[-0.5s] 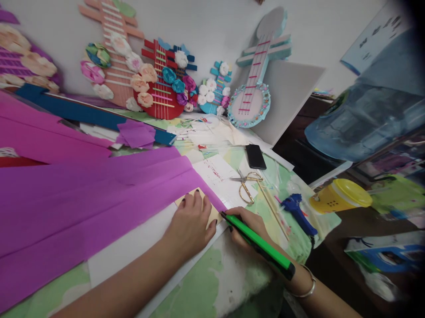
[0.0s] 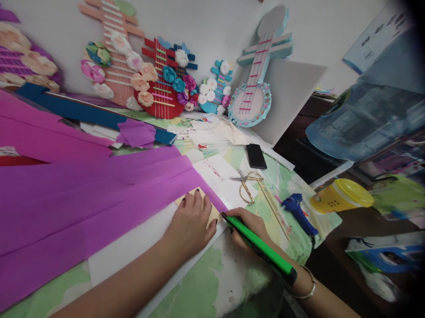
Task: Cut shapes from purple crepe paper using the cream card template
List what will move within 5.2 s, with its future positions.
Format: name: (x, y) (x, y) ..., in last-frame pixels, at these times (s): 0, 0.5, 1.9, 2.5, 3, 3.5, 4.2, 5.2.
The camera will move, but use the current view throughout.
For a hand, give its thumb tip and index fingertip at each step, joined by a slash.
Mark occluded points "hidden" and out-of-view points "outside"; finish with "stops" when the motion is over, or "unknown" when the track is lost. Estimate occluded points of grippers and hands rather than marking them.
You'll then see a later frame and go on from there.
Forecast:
green craft knife: (260, 246) (262, 249) (265, 251) (275, 248) (247, 171) (207, 172) (205, 177) (205, 177)
cream card template: (199, 206) (199, 206) (200, 206) (199, 206) (204, 205) (210, 211) stops
right hand: (240, 232)/(226, 218) (240, 232)/(228, 219) (243, 236)/(231, 223) (245, 231)/(237, 220) (218, 174)/(217, 163) (195, 174)/(193, 178) (192, 181)/(190, 184) (191, 181)/(191, 185)

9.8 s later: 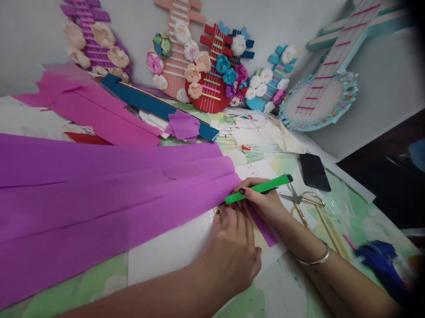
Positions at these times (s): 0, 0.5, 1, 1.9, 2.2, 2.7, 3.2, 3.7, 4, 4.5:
green craft knife: (259, 189) (260, 188) (261, 187) (264, 186) (266, 185) (267, 184) (269, 183) (271, 182) stops
right hand: (238, 190)/(239, 194) (240, 188)/(240, 194) (242, 186)/(241, 192) (245, 186)/(244, 191) (248, 184)/(247, 189) (249, 183)/(247, 188) (251, 182)/(250, 187) (252, 182)/(251, 187) stops

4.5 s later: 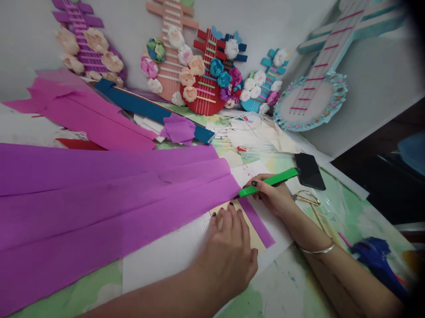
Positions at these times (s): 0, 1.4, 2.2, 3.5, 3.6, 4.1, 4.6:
green craft knife: (268, 183) (271, 181) (270, 181) (280, 180) (281, 179) (273, 208) (289, 236)
cream card template: (249, 233) (249, 233) (249, 233) (244, 252) (240, 256) (178, 288) (158, 279)
left hand: (254, 247)/(241, 213) (254, 248)/(241, 213) (253, 247)/(241, 214) (256, 276)/(236, 228) (249, 279)/(240, 231) (199, 301)/(191, 258) (269, 279)/(259, 259)
right hand: (250, 183)/(250, 187) (256, 180)/(256, 184) (255, 181)/(257, 187) (263, 174)/(262, 169) (262, 175)/(260, 170) (276, 214)/(266, 209) (268, 237)/(272, 226)

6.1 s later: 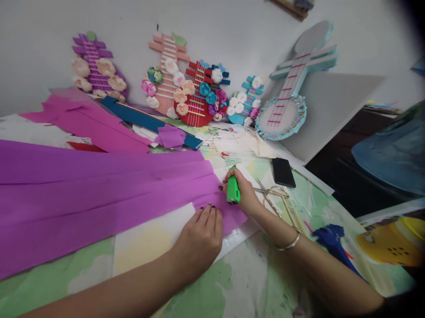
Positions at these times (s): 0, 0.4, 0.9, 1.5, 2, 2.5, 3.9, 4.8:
green craft knife: (233, 187) (230, 178) (232, 173) (230, 174) (224, 171) (227, 172) (246, 191) (238, 194)
large purple crepe paper sheet: (113, 192) (108, 193) (107, 192) (105, 193) (108, 194) (107, 195) (117, 202) (133, 195)
left hand: (212, 226)/(221, 213) (217, 225)/(224, 209) (218, 224)/(224, 208) (218, 226)/(224, 212) (205, 216)/(214, 199) (193, 195)/(191, 192) (214, 220)/(220, 210) (221, 253)/(231, 230)
right hand: (224, 188)/(228, 181) (216, 180)/(223, 171) (213, 175)/(224, 165) (214, 176)/(221, 169) (209, 176)/(218, 166) (213, 176)/(221, 166) (246, 193)/(234, 187) (234, 224)/(240, 228)

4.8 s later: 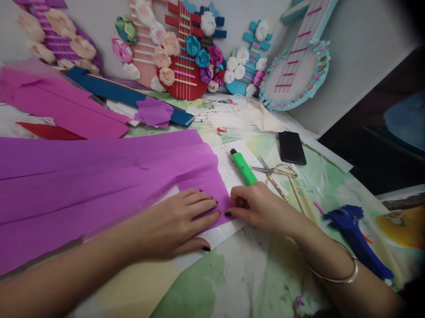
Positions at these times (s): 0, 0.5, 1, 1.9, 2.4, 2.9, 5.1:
large purple crepe paper sheet: (103, 183) (103, 183) (103, 183) (103, 183) (103, 183) (103, 183) (58, 184)
left hand: (211, 246)/(224, 218) (211, 252)/(225, 219) (208, 249)/(222, 210) (211, 236)/(217, 201) (211, 232)/(214, 196) (208, 231)/(216, 198) unknown
right hand: (229, 210)/(236, 215) (232, 211)/(242, 214) (230, 198)/(242, 209) (228, 182)/(238, 197) (231, 178)/(236, 187) (225, 186)/(231, 194) (224, 192)/(215, 181)

